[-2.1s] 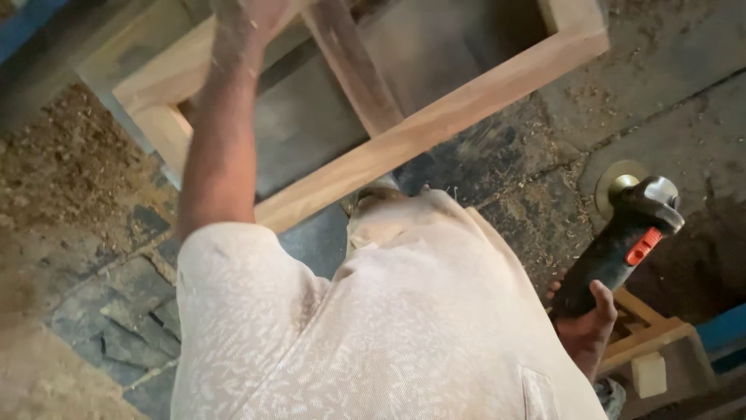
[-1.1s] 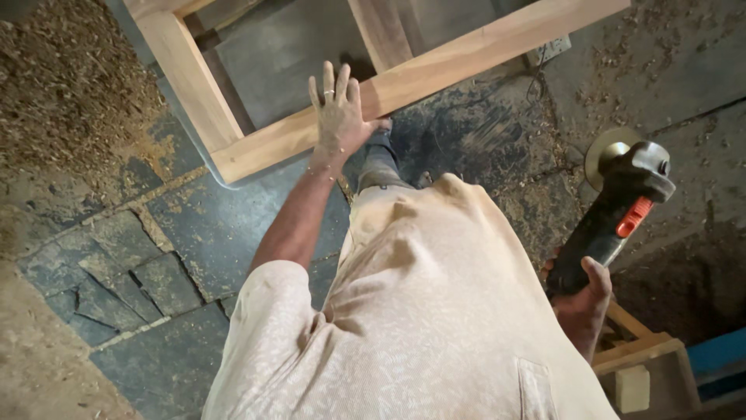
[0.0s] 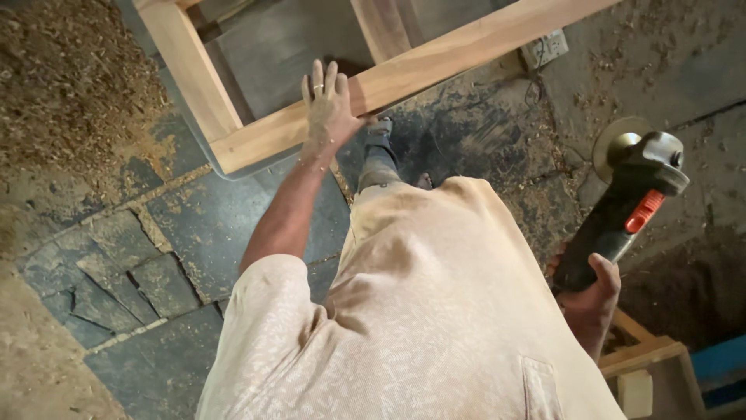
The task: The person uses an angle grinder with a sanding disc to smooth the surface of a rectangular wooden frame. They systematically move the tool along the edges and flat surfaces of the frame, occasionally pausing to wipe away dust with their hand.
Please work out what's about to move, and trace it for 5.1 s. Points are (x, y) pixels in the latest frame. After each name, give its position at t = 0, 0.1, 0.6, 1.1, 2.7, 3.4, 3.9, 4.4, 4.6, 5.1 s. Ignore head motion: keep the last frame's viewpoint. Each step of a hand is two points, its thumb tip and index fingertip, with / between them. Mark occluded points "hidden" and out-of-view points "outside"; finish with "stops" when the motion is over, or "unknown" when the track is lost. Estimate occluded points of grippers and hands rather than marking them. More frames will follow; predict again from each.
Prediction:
angle grinder with orange switch: (622, 212) (620, 207) (603, 196) (605, 194) (603, 230) (578, 231) (566, 192) (484, 145) (435, 157) (354, 180)
rectangular wooden frame with crossbar: (380, 26) (379, 26) (384, 24) (370, 20) (301, 34) (403, 67) (370, 38) (332, 13) stops
left hand: (372, 122)/(340, 73) (374, 123)/(340, 73) (375, 115)/(341, 65) (383, 111)/(359, 45) outside (387, 34)/outside (350, 159)/(340, 119) (451, 192)/(427, 160) (458, 186)/(441, 155) (383, 183)/(370, 171)
right hand: (600, 260)/(581, 247) (598, 258)/(578, 246) (586, 245)/(565, 235) (582, 241)/(558, 234) (582, 272)/(567, 259) (553, 278)/(541, 260) (547, 244)/(539, 227) (498, 207)/(481, 190) (466, 219)/(449, 200) (409, 230)/(392, 197)

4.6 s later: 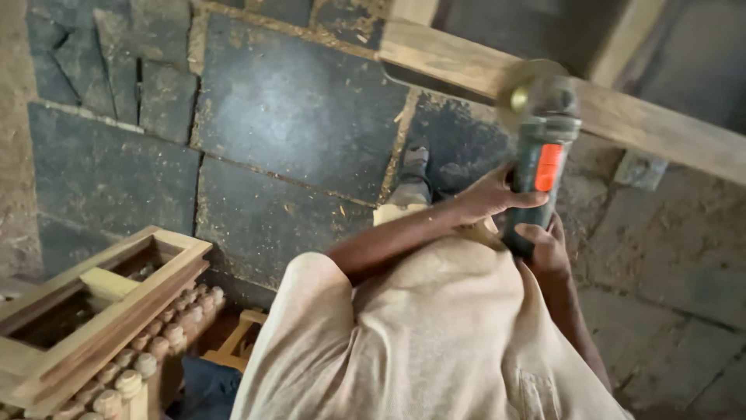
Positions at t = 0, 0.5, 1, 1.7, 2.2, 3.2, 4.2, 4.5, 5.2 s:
angle grinder with orange switch: (539, 161) (460, 127) (624, 160) (685, 214) (704, 204) (717, 202) (727, 193) (724, 193) (717, 207)
left hand: (539, 198)/(536, 166) (491, 147)/(478, 131) (641, 196)/(630, 183) (698, 249)/(684, 231) (735, 232)/(724, 211) outside/(731, 222) (745, 227)/(732, 201) (738, 229)/(726, 211) (744, 238)/(733, 221)
right hand: (525, 229)/(518, 205) (472, 203)/(471, 168) (600, 218)/(574, 199) (655, 251)/(627, 230) (682, 240)/(647, 223) (703, 243)/(655, 225) (697, 237)/(657, 224) (699, 237)/(657, 224) (687, 245)/(647, 227)

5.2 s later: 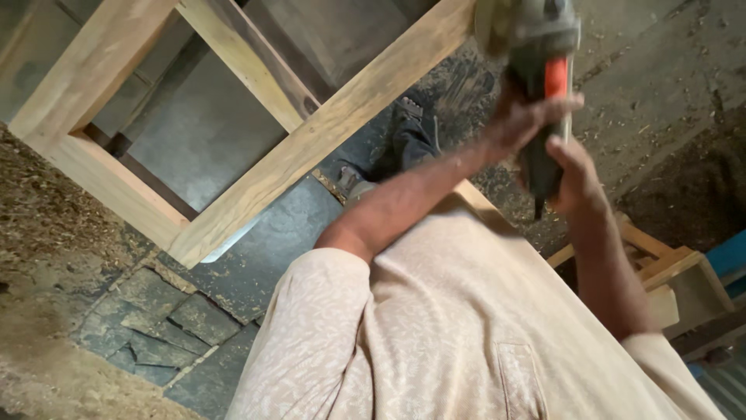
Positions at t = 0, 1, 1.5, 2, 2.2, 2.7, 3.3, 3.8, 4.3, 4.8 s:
angle grinder with orange switch: (544, 77) (520, 69) (498, 72) (474, 79) (466, 83) (385, 129) (503, 92) (508, 18) outside outside
left hand: (584, 99)/(571, 71) (549, 88)/(540, 56) (526, 57)/(515, 37) (497, 82)/(488, 61) (489, 93)/(481, 72) (409, 149)/(396, 124) (526, 118)/(516, 96) (529, 40)/(516, 17) outside outside
right hand: (553, 143)/(523, 131) (520, 122)/(491, 121) (503, 92)/(482, 95) (478, 116)/(460, 117) (468, 125)/(453, 125) (402, 183)/(395, 170) (497, 146)/(472, 145) (498, 78)/(473, 79) outside (489, 40)/(465, 45)

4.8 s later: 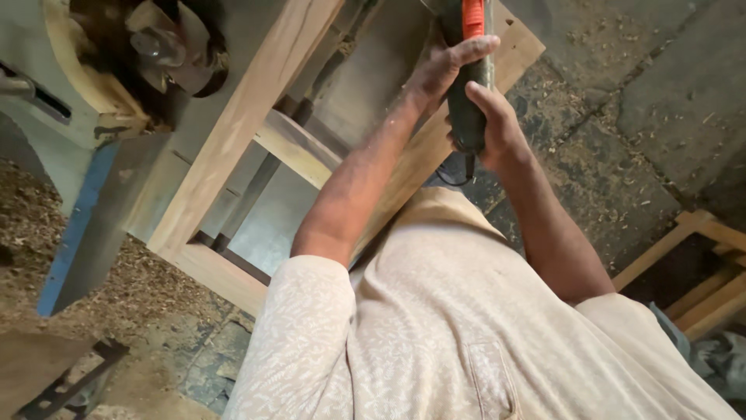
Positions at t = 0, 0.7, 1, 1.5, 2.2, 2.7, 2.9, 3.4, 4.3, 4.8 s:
angle grinder with orange switch: (470, 47) (520, 119) (496, 140) (541, 118) (538, 114) (563, 124) (560, 125) (525, 33) (406, 45) (328, 117)
left hand: (492, 40)/(487, 33) (542, 134)/(531, 106) (519, 160)/(506, 133) (565, 133)/(557, 112) (560, 129)/(547, 90) (584, 150)/(570, 114) (580, 151)/(570, 112) (552, 50)/(540, 21) (408, 11)/(387, 1) (313, 92)/(299, 80)
right hand: (476, 85)/(459, 90) (519, 164)/(499, 156) (500, 194)/(482, 179) (538, 162)/(516, 153) (535, 160)/(515, 151) (551, 176)/(528, 166) (548, 180)/(525, 169) (525, 94)/(500, 100) (421, 65)/(410, 72) (339, 126)/(341, 135)

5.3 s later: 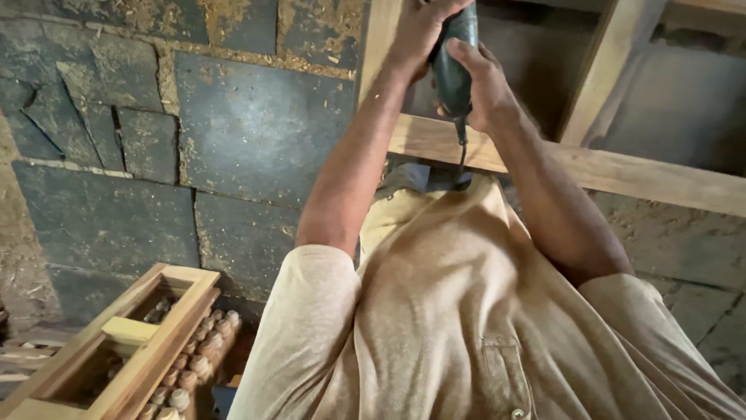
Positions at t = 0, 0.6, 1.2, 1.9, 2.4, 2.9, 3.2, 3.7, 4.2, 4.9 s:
angle grinder with orange switch: (455, 42) (445, 67) (430, 114) (409, 172) (398, 167) (469, 77) (451, 102) (426, 159) (404, 233) (469, 101)
left hand: outside (464, 37)/(449, 18) (448, 108)/(429, 87) (427, 183)/(408, 153) (420, 184)/(401, 158) (473, 21)/(473, 27) (456, 69)/(453, 58) (442, 167)/(422, 142) (426, 255)/(401, 221) (470, 53)/(471, 47)
right hand: (457, 42)/(447, 44) (451, 86)/(441, 87) (440, 147)/(432, 145) (427, 211)/(421, 207) (428, 216)/(427, 198) (471, 76)/(456, 87) (459, 109)/(446, 112) (448, 198)/(441, 194) (440, 275)/(436, 256) (472, 98)/(456, 107)

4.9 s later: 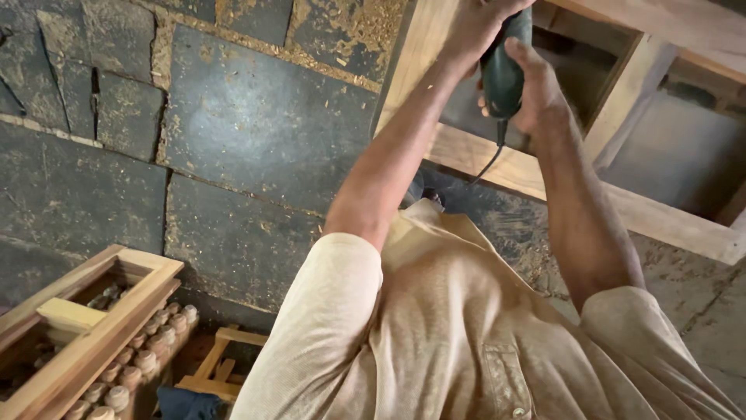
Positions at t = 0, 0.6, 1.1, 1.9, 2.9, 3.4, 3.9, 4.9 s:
angle grinder with orange switch: (506, 51) (435, 151) (492, 221) (435, 154) (522, 211) (402, 144) (459, 17) (407, 201)
left hand: outside/(518, 0) (463, 161)/(438, 138) (518, 248)/(490, 210) (443, 147)/(433, 134) (554, 246)/(533, 199) (431, 156)/(407, 136) (488, 15)/(477, 12) (435, 220)/(421, 198)
right hand: (514, 44)/(489, 59) (460, 198)/(449, 192) (511, 268)/(495, 252) (444, 178)/(434, 178) (530, 256)/(516, 249) (434, 193)/(429, 184) (477, 68)/(462, 81) (443, 246)/(437, 237)

